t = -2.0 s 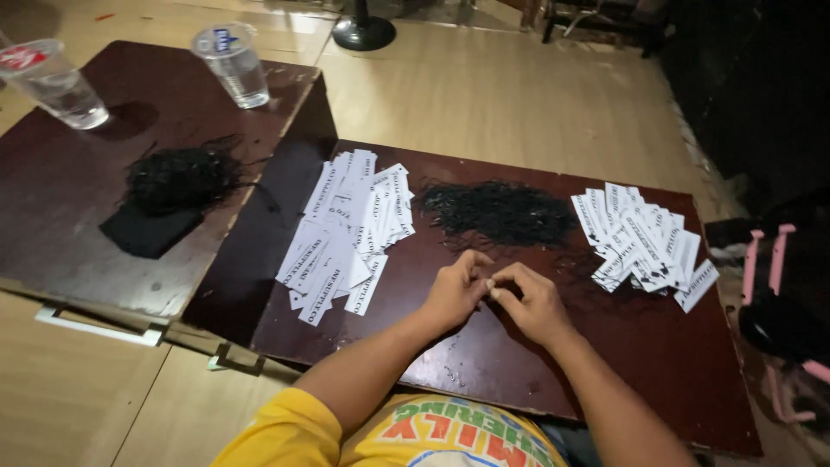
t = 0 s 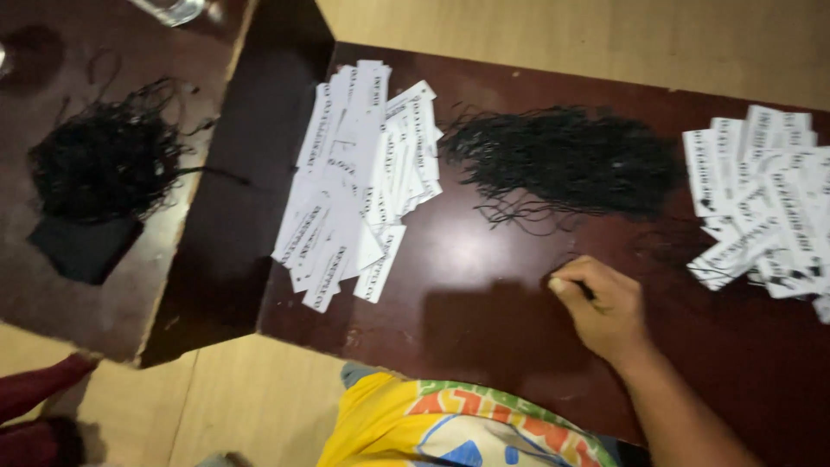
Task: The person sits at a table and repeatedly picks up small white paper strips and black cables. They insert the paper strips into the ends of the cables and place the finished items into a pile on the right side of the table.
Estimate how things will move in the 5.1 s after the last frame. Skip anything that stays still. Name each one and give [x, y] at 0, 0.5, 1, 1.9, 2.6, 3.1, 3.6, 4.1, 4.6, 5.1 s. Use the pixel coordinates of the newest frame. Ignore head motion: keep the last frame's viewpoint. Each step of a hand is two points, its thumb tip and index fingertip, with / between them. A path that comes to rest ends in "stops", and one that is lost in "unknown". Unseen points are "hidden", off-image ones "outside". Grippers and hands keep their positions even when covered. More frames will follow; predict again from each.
white printed paper tag: hidden hidden hidden [317, 210] [344, 216] [358, 220] [372, 209] [470, 288] [487, 243] [525, 282]
thin black cord: [552, 274] [546, 283] [484, 279] [474, 292] [475, 292] [475, 290] [482, 286] [512, 279] [542, 272] [571, 265]
right hand: [553, 275]/[551, 284] [552, 278]/[551, 283] [491, 270]/[488, 281] [480, 285]/[479, 292] [477, 287]/[478, 294] [479, 286]/[479, 293] [487, 281]/[486, 287] [504, 288]/[504, 290] [514, 258]/[513, 252] [587, 255]/[581, 257]

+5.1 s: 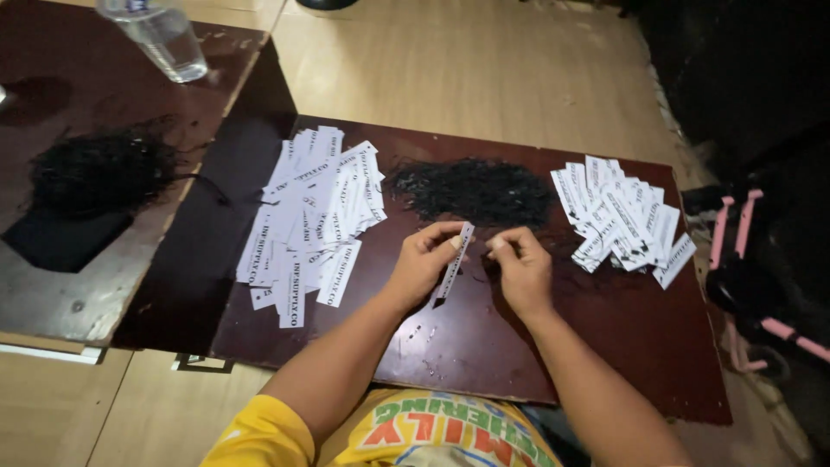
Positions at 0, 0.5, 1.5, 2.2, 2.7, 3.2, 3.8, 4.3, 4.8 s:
white printed paper tag: [455, 259] [462, 274] [457, 286] [455, 291] [455, 296] [452, 287] [499, 205] [541, 191] [581, 191]
thin black cord: [488, 249] [483, 251] [478, 260] [478, 262] [474, 262] [473, 263] [476, 239] [522, 232] [570, 237]
left hand: [462, 239]/[467, 223] [471, 255]/[480, 241] [471, 257]/[479, 254] [471, 261]/[473, 260] [470, 259]/[471, 263] [459, 249]/[463, 254] [423, 219]/[422, 224] [422, 215]/[417, 222] [479, 279]/[479, 276]
right hand: [497, 240]/[493, 241] [486, 248]/[484, 250] [480, 261]/[483, 266] [479, 266]/[481, 264] [477, 271]/[475, 257] [478, 270]/[482, 263] [507, 235]/[514, 239] [542, 222]/[545, 227] [586, 223]/[594, 216]

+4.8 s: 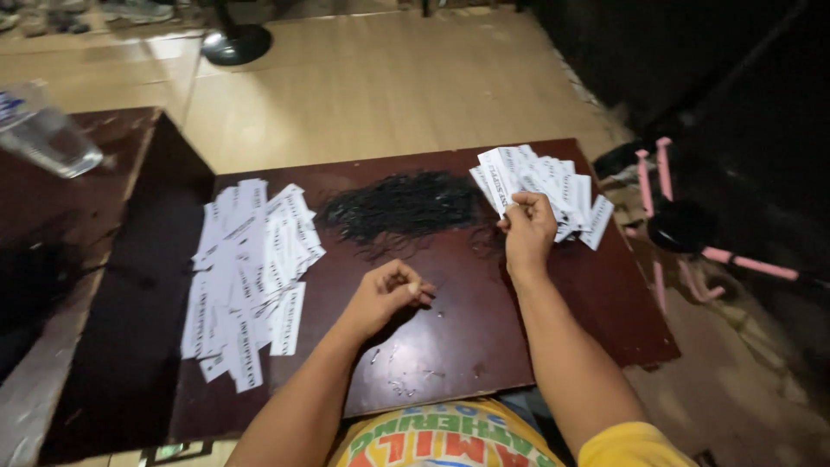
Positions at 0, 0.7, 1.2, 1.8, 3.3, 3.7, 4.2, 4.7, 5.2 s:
white printed paper tag: [498, 182] [551, 186] hidden hidden hidden hidden hidden hidden hidden
thin black cord: hidden hidden hidden [418, 243] [436, 236] [411, 266] [410, 273] [414, 269] [421, 264]
left hand: [421, 288]/[421, 285] [371, 251]/[374, 250] [376, 255]/[377, 249] [399, 271]/[397, 265] [383, 252]/[380, 238] [406, 267]/[407, 248] [409, 269]/[411, 247] [394, 259]/[392, 245] [273, 267]/[255, 258]
right hand: [511, 210]/[515, 202] [554, 201]/[557, 192] [439, 250]/[430, 239] [437, 255]/[435, 246] [483, 225]/[482, 230] [413, 270]/[407, 258] [413, 275]/[411, 274] [416, 264]/[414, 267] [424, 259]/[421, 256]

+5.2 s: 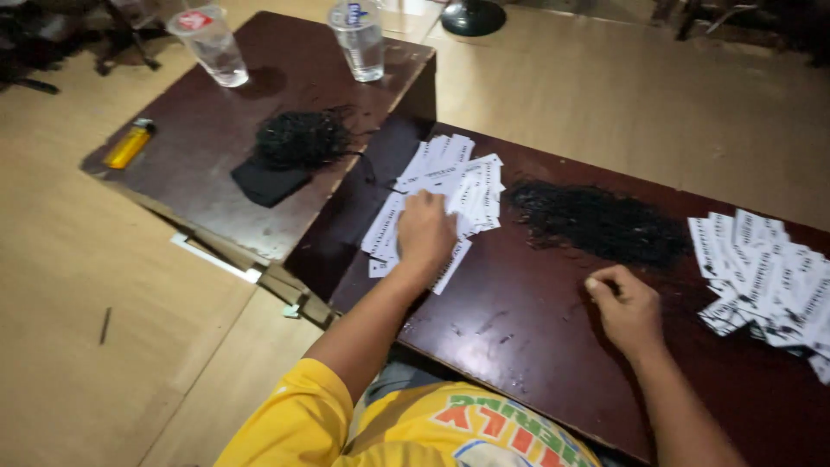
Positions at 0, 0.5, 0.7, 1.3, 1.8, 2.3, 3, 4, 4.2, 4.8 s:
white printed paper tag: hidden hidden [395, 194] [501, 218] [569, 267] [549, 245] [563, 301] [552, 310] [548, 312] [543, 319]
thin black cord: [587, 284] [584, 285] [583, 285] [574, 286] [585, 281] [596, 275] [596, 281] [579, 288] [578, 291] [571, 292]
left hand: [452, 218]/[443, 203] [416, 211]/[405, 203] [406, 200]/[404, 200] [479, 234]/[477, 230] [554, 258]/[558, 233] [549, 235]/[548, 217] [578, 286]/[591, 274] [572, 283]/[577, 285] [575, 287]/[577, 288] [568, 282]/[570, 289]
right hand: [593, 281]/[592, 278] [592, 283]/[589, 280] [590, 281]/[589, 280] [577, 282]/[573, 285] [593, 277]/[592, 273] [604, 275]/[603, 276] [597, 279]/[596, 279] [582, 286]/[585, 293] [580, 290]/[584, 295] [575, 292]/[579, 295]

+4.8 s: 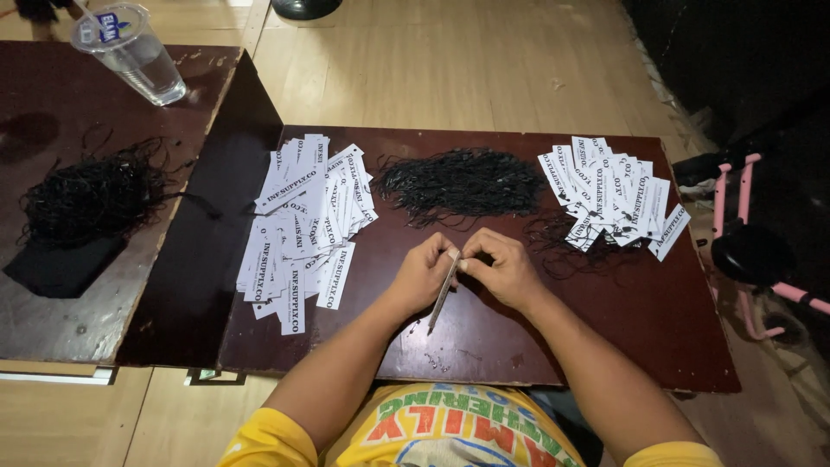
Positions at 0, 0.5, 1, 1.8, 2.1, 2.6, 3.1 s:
white printed paper tag: [442, 294] [441, 287] [466, 213] [507, 185] [548, 172] [654, 197] [656, 205]
thin black cord: [458, 261] [457, 257] [460, 246] [492, 226] [546, 226] hidden hidden
left hand: [453, 252]/[457, 257] [446, 248]/[452, 255] [414, 221]/[416, 226] [413, 219]/[411, 225] [454, 262]/[451, 264] stops
right hand: [460, 260]/[465, 262] [462, 260]/[464, 257] [491, 235]/[494, 235] [521, 213]/[528, 213] [559, 205]/[571, 194] [652, 195]/[675, 191] [536, 215]/[538, 205]

